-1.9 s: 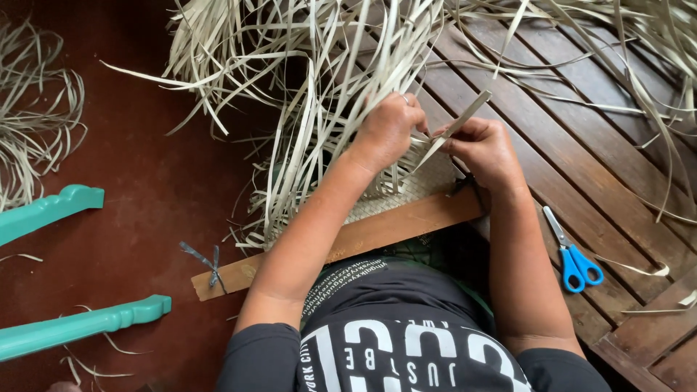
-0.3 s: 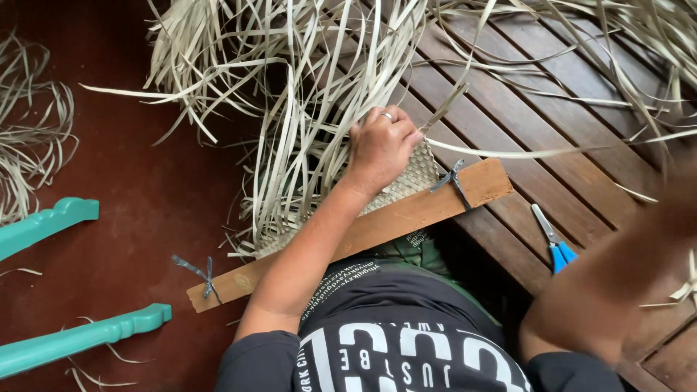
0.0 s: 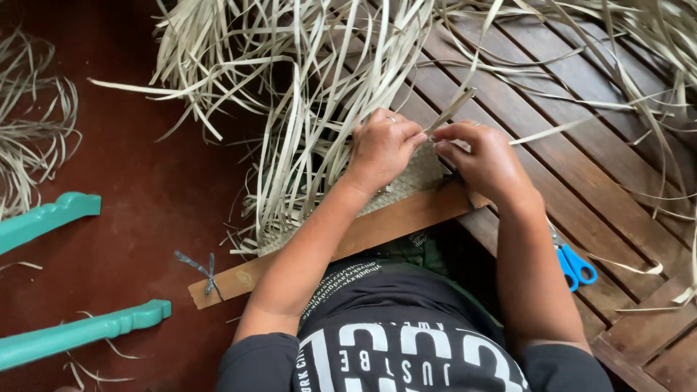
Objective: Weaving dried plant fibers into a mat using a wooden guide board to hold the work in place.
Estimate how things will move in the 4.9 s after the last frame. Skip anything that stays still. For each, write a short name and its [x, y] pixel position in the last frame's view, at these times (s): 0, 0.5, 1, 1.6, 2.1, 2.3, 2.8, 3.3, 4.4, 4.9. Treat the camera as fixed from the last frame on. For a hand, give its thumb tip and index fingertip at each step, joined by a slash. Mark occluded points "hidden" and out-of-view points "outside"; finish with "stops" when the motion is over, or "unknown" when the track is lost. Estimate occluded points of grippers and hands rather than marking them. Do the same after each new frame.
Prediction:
wooden guide board: [357, 233] [357, 233] [357, 233] [359, 234] [363, 229] [394, 206] [412, 193] [424, 193] [429, 168] [436, 161]
woven fiber mat with loose strands: [390, 189] [375, 193] [356, 198] [361, 198] [362, 188] [393, 164] [415, 147] [425, 150] [415, 136] [415, 133]
dark plastic tie string: [210, 278] [210, 278] [210, 278] [200, 286] [195, 295] [222, 283] [250, 287] [265, 284] [264, 263] [273, 268]
left hand: [423, 137]/[418, 137] [412, 142]/[413, 140] [316, 227]/[327, 222] [190, 276]/[174, 276] [178, 285]/[197, 286] [210, 278]/[221, 277] [233, 292]/[243, 291] [241, 289]/[249, 291] [346, 270]/[348, 233] [352, 265]/[351, 238]
right hand: [437, 147]/[436, 136] [433, 147]/[437, 143] [457, 222]/[459, 232] [426, 218]/[425, 225] [441, 208]/[443, 219] [478, 174]/[485, 191] [496, 171]/[517, 154] [378, 251]/[368, 252] [377, 237]/[379, 240] [381, 236]/[382, 241]

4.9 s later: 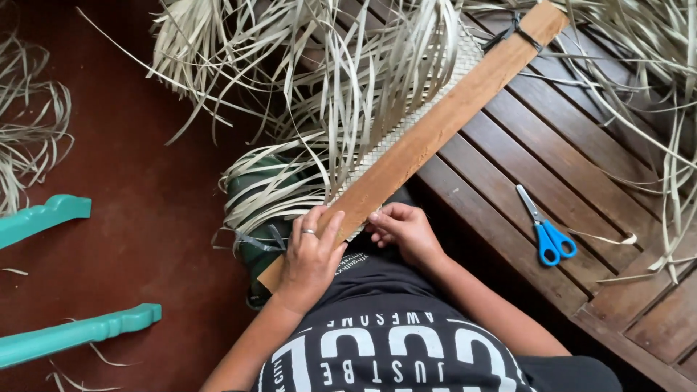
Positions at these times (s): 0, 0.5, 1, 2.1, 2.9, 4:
wooden guide board: [420, 143] [420, 154] [422, 151] [417, 158] [406, 168] [399, 166]
woven fiber mat with loose strands: [401, 118] [405, 126] [405, 126] [403, 131] [386, 140] [378, 141]
dark plastic tie string: [267, 245] [266, 249] [267, 247] [265, 247] [243, 246] [232, 249]
left hand: [343, 244]/[342, 214] [347, 243]/[351, 227] [338, 233]/[338, 229] [330, 239]/[339, 228] [312, 252]/[319, 235] [307, 250]/[315, 234]
right hand: [371, 217]/[372, 222] [369, 227]/[373, 232] [390, 201]/[390, 204] [412, 191]/[409, 192] [477, 139]/[481, 134] [473, 138]/[477, 142]

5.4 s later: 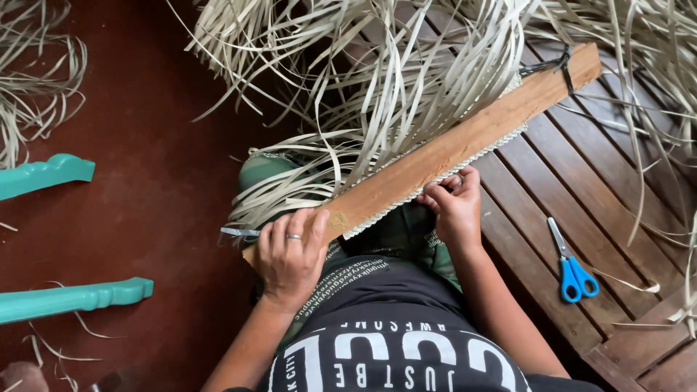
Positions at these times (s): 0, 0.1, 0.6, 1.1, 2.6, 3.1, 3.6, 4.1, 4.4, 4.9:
wooden guide board: [430, 161] [432, 161] [438, 152] [441, 150] [437, 149] stops
woven fiber mat with loose strands: [420, 133] [422, 134] [427, 124] [430, 124] [431, 116] [430, 122] [429, 120] [429, 119] [427, 120] [422, 122]
dark plastic tie string: [242, 232] [240, 232] [246, 231] [250, 230] [284, 218] [284, 219] [283, 217] [282, 217] [281, 216] [276, 217]
left hand: [321, 226]/[323, 212] [321, 225]/[322, 210] [333, 218]/[328, 201] [332, 219]/[330, 200] [373, 201]/[405, 182] [373, 201]/[402, 183] [368, 202]/[396, 182] [368, 203]/[397, 183] [372, 202]/[398, 184] [363, 218]/[370, 198]
right hand: [428, 186]/[453, 170] [430, 187]/[455, 171] [385, 210]/[390, 214] [358, 228]/[364, 234] [439, 170]/[434, 175] [467, 157]/[465, 160] [472, 161]/[471, 163] [488, 146]/[483, 152] [502, 138]/[503, 139] [506, 135]/[515, 129]

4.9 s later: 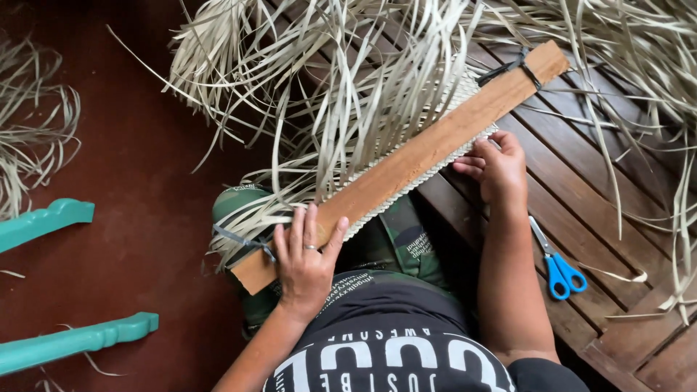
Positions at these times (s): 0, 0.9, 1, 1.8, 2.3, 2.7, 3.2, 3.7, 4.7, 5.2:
wooden guide board: [406, 167] [409, 167] [409, 167] [409, 166] [401, 166] [394, 168] [397, 169] [413, 173] [412, 189] [407, 182]
woven fiber mat with loose strands: [392, 139] [395, 138] [395, 137] [396, 136] [388, 139] [381, 144] [380, 145] [400, 153] [399, 166] [394, 162]
dark plastic tie string: [259, 246] [260, 251] [259, 249] [261, 249] [256, 244] [260, 251] [261, 252] [277, 267] [300, 291] [291, 272]
left hand: [342, 240]/[345, 219] [329, 231]/[339, 221] [333, 233]/[337, 223] [332, 234]/[340, 222] [291, 265]/[294, 252] [256, 268]/[261, 261] [278, 282]/[242, 264] [279, 284]/[255, 272] [301, 318]/[295, 283] [298, 290]/[290, 254]
right hand: [478, 141]/[487, 135] [469, 154]/[491, 136] [468, 154]/[493, 133] [397, 203]/[399, 205] [398, 200]/[403, 209] [370, 224]/[375, 228] [363, 229]/[366, 235] [365, 233]/[366, 235] [380, 255]/[382, 257] [310, 268]/[306, 263]

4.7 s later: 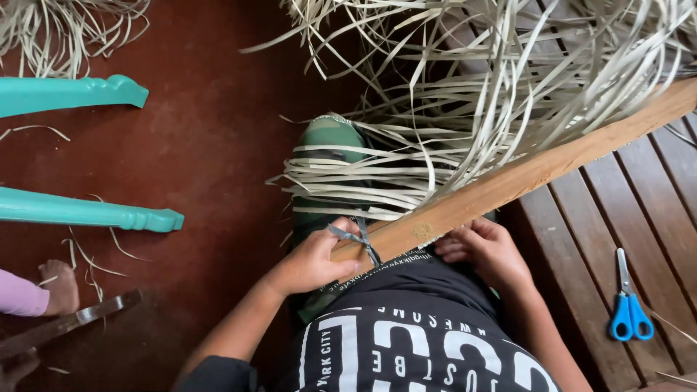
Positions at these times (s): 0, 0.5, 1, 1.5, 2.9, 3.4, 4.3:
wooden guide board: [523, 176] [530, 167] [533, 168] [533, 153] [542, 161] [553, 160] [562, 158]
woven fiber mat with loose strands: [517, 147] [525, 141] [527, 143] [526, 127] [529, 137] [537, 138] [548, 136]
dark plastic tie string: [365, 241] [369, 220] [384, 218] [377, 201] [394, 216] [410, 230] [420, 214]
left hand: [360, 267]/[361, 231] [365, 239]/[370, 201] [365, 236]/[375, 200] [361, 228]/[368, 190] [387, 235]/[384, 206] [392, 227]/[399, 205] [405, 208]/[414, 200]
right hand: [452, 233]/[450, 235] [396, 222]/[391, 216] [397, 189]/[394, 185] [420, 243]/[419, 229] [408, 235]/[417, 237] [429, 252]/[432, 248] [445, 255]/[457, 252]

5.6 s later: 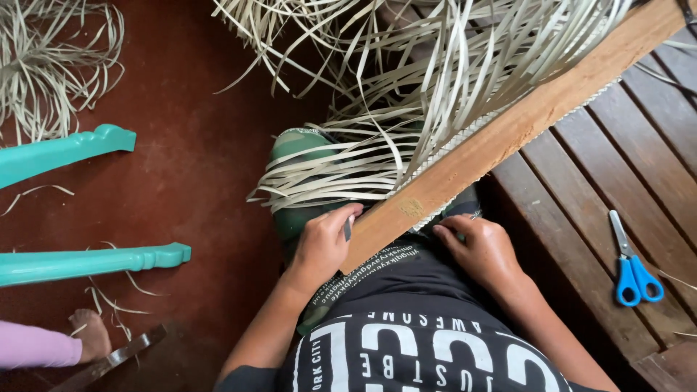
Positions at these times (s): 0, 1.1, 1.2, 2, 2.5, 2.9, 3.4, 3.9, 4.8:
woven fiber mat with loose strands: [495, 106] [483, 112] [480, 111] [490, 103] [496, 103] stops
dark plastic tie string: [348, 228] hidden hidden [446, 231] hidden hidden hidden hidden [460, 173]
left hand: [353, 217]/[363, 209] [375, 207]/[387, 203] [374, 202]/[389, 197] [388, 190]/[395, 179] [366, 205]/[375, 197] [392, 178]/[404, 171] [391, 171]/[406, 166] [397, 172]/[409, 164] [358, 222]/[362, 218]
right hand: [437, 232]/[437, 226] [392, 205]/[383, 198] [388, 203]/[384, 197] [432, 178]/[430, 171] [424, 175]/[427, 173] [424, 175]/[434, 176] [420, 176]/[424, 177] [416, 171]/[413, 163] [498, 176]/[506, 169]

